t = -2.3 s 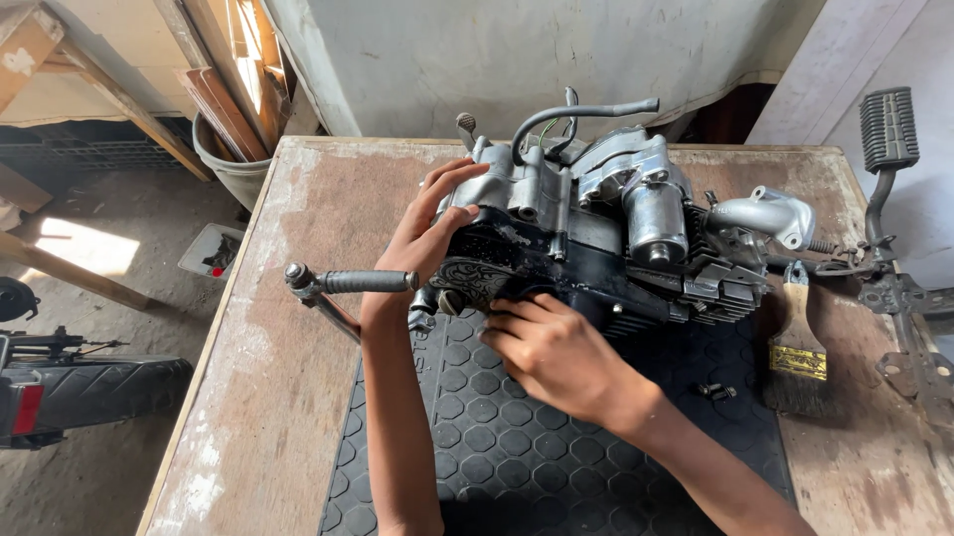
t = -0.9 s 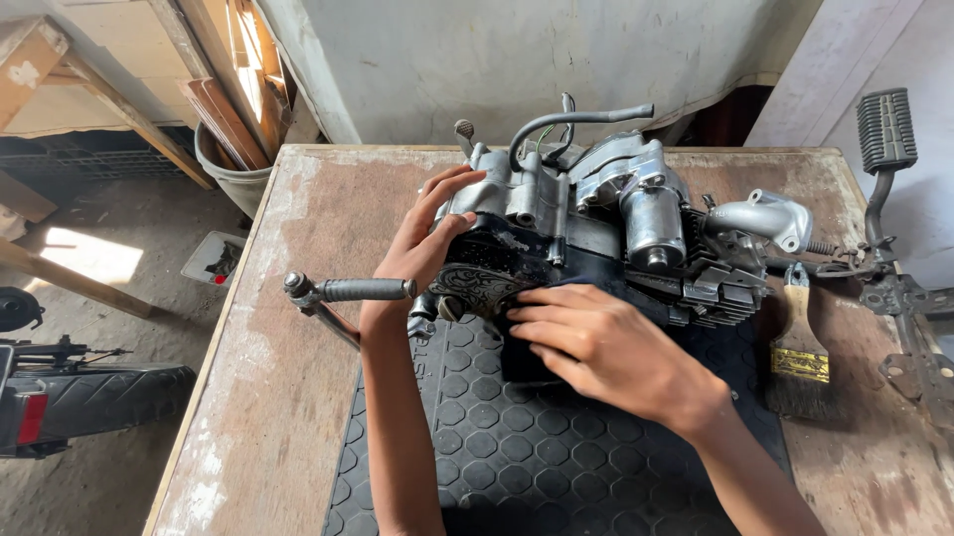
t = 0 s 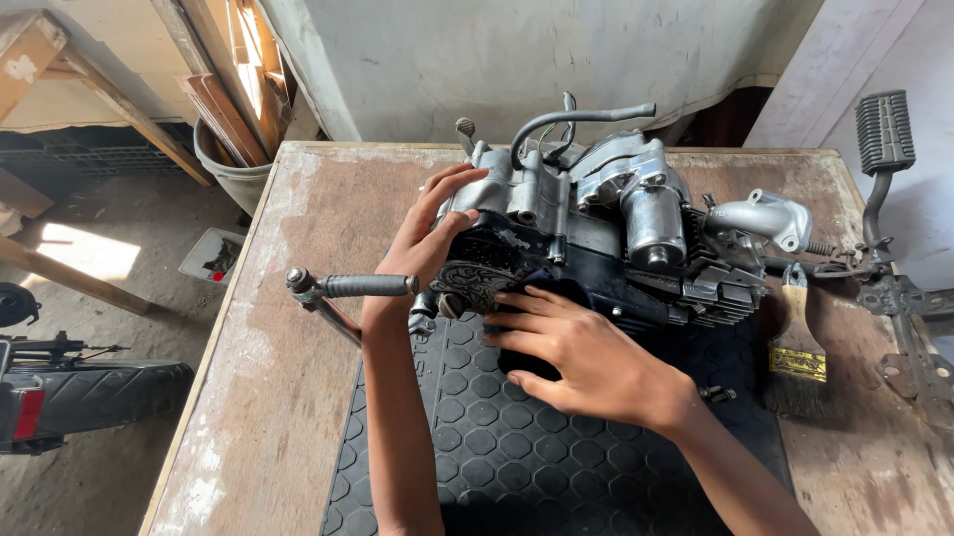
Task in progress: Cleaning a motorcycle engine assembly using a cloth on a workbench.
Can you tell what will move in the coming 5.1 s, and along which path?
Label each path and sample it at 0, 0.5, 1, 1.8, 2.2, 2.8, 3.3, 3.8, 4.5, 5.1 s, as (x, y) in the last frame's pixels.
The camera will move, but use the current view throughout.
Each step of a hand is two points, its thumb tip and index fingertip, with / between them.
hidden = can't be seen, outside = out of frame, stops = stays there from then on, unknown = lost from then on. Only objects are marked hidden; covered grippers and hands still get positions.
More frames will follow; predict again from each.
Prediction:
dark navy cloth: (546, 328) (544, 324) (561, 328) (553, 315) (544, 341) (520, 332) (538, 320) (549, 320) (537, 318) (548, 317)
left hand: (467, 220)/(488, 176) (469, 219)/(488, 179) (476, 220)/(493, 175) (474, 218)/(490, 174) (476, 219)/(490, 174) (477, 219)/(494, 175) (474, 219)/(491, 174) (476, 218)/(490, 173) (465, 225)/(487, 178) (480, 242)/(488, 177)
right hand: (516, 374)/(491, 342) (517, 380)/(490, 347) (546, 369)/(519, 329) (520, 356)/(486, 334) (526, 322)/(494, 316) (505, 355)/(492, 337) (547, 358)/(513, 328) (554, 348)/(534, 322) (534, 374)/(505, 331) (540, 373)/(512, 332)

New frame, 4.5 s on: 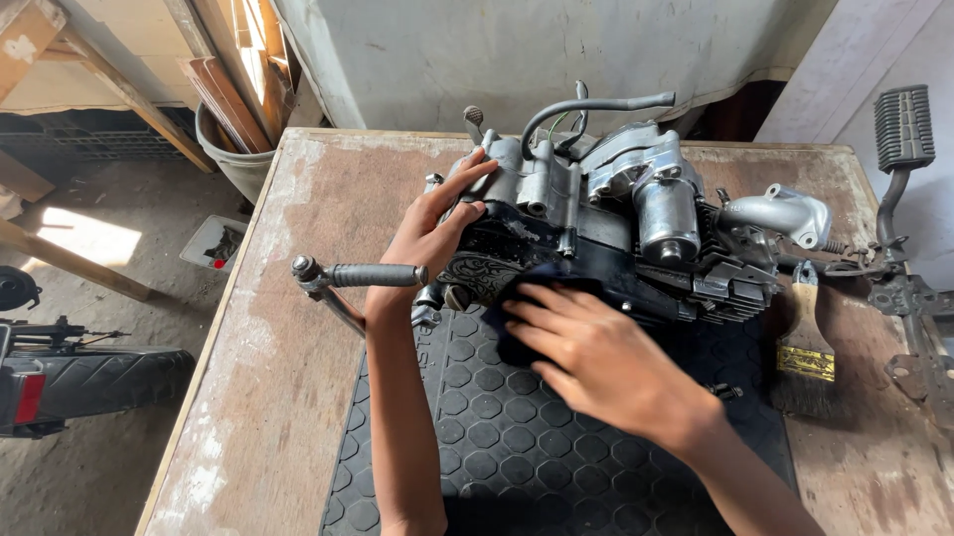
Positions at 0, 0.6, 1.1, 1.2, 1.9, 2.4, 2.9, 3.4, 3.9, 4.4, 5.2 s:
dark navy cloth: (546, 313) (557, 311) (567, 322) (561, 321) (549, 312) (569, 315) (576, 321) (575, 324) (581, 324) (572, 317) (591, 324)
left hand: (474, 216)/(497, 168) (489, 234)/(498, 167) (501, 235)/(499, 161) (502, 240)/(501, 162) (496, 244)/(501, 166) (495, 246)/(498, 166) (497, 246)/(500, 165) (498, 246)/(499, 165) (497, 244)/(499, 166) (507, 239)/(501, 161) (498, 244)/(501, 169)
right hand: (542, 369)/(513, 325) (548, 368)/(520, 326) (570, 369)/(548, 327) (549, 368)/(531, 331) (523, 362)/(498, 326) (552, 373)/(528, 325) (572, 376)/(546, 317) (569, 373)/(545, 312) (567, 382)/(537, 325) (553, 370)/(529, 342) (578, 393)/(543, 351)

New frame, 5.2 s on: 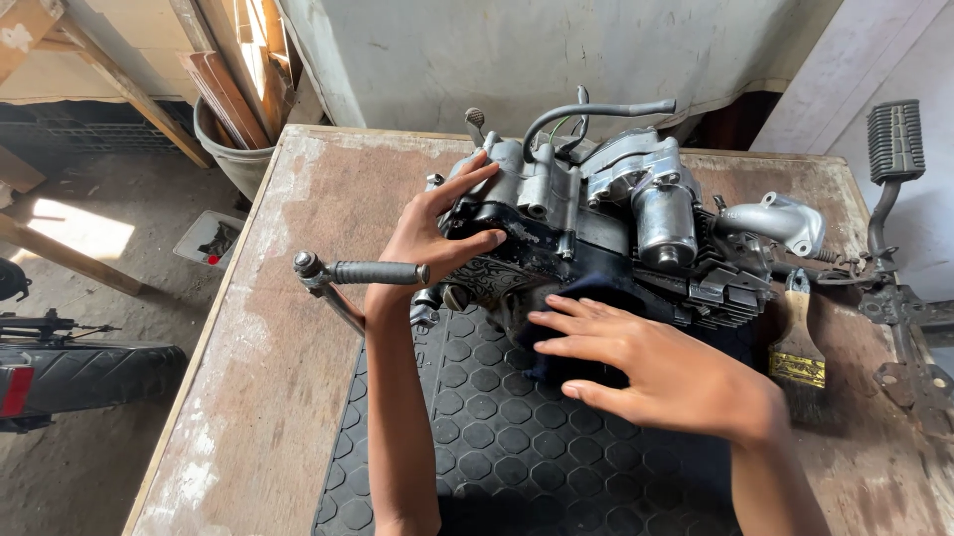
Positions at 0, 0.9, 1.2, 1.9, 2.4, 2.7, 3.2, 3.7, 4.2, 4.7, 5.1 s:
dark navy cloth: (587, 325) (556, 325) (559, 327) (529, 326) (547, 322) (554, 347) (549, 346) (563, 336) (561, 323) (551, 323) (578, 316)
right hand: (573, 392)/(539, 351) (561, 347)/(536, 327) (534, 347)/(512, 316) (505, 363)/(499, 340) (525, 370)/(502, 336) (601, 360)/(551, 320) (589, 332)/(587, 304) (549, 366)/(603, 295) (525, 385)/(560, 308) (517, 367)/(507, 333) (491, 365)/(502, 340)

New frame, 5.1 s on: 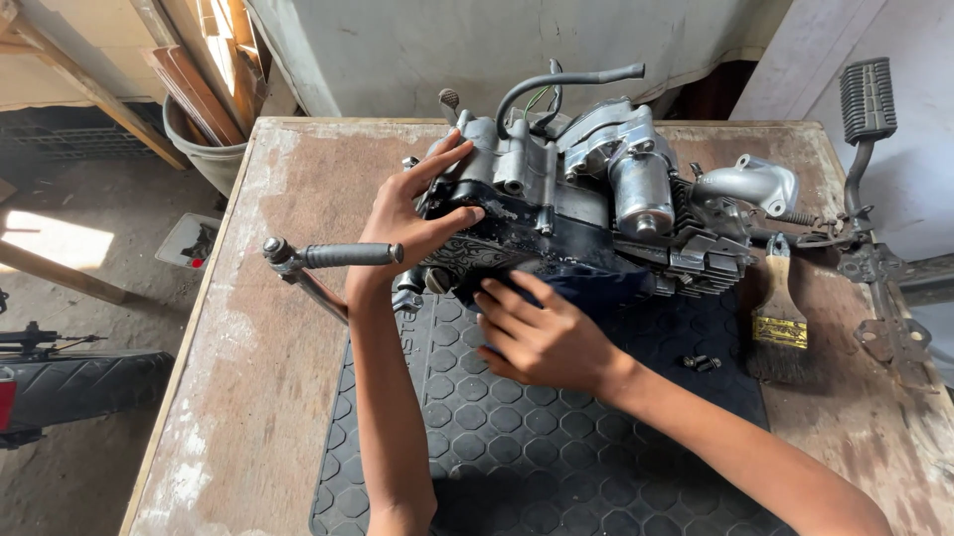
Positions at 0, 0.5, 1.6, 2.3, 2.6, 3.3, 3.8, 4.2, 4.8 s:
dark navy cloth: (563, 292) (550, 294) (546, 294) (548, 287) (566, 294) (540, 293) (555, 298) (541, 290) (555, 299)
right hand: (478, 346)/(489, 320) (497, 317)/(485, 306) (493, 317)/(483, 296) (493, 311)/(481, 296) (544, 321)/(528, 287) (519, 319)/(504, 281) (534, 336)/(539, 286) (504, 334)/(491, 303) (484, 337)/(469, 307)

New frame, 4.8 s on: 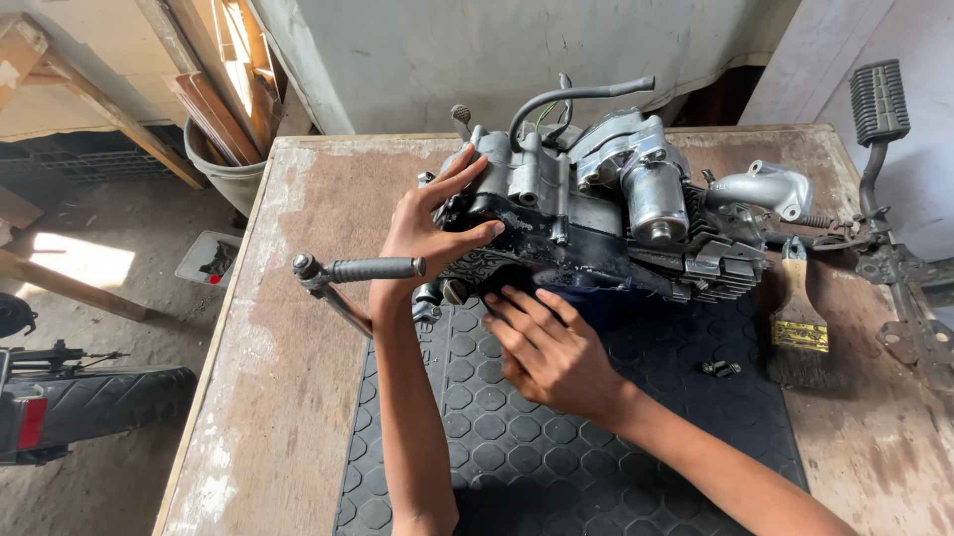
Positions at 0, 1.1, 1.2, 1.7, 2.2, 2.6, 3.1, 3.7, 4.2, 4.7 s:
dark navy cloth: (569, 305) (570, 310) (576, 308) (556, 306) (560, 306) (561, 312) (564, 304) (543, 312) (533, 312) (546, 321)
right hand: (500, 344)/(484, 315) (485, 348)/(480, 330) (482, 346)/(473, 329) (506, 349)/(490, 322) (541, 346)/(529, 309) (502, 353)/(493, 327) (487, 333)/(484, 318) (516, 361)/(502, 334) (516, 357)/(493, 320) (539, 370)/(512, 311)

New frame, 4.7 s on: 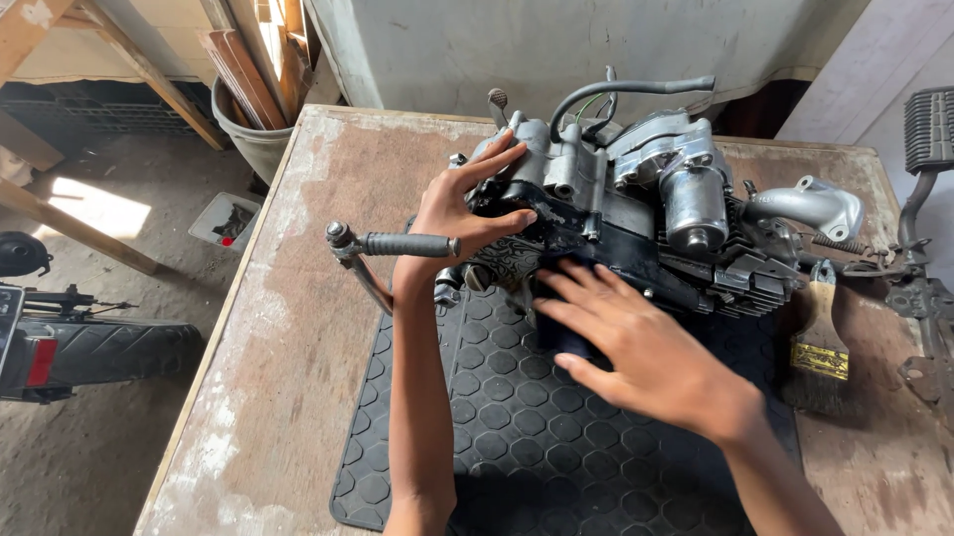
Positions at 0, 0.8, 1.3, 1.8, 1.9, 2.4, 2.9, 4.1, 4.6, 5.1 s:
dark navy cloth: (575, 313) (575, 298) (594, 292) (601, 287) (593, 288) (587, 302) (593, 301) (586, 311) (602, 316) (601, 295)
right hand: (564, 360)/(542, 300) (562, 338)/(529, 302) (583, 353)/(527, 305) (575, 359)/(540, 297) (551, 356)/(510, 305) (607, 311)/(556, 271) (607, 325)/(568, 270) (562, 378)/(544, 281) (590, 395)/(584, 298) (576, 393)/(562, 289)

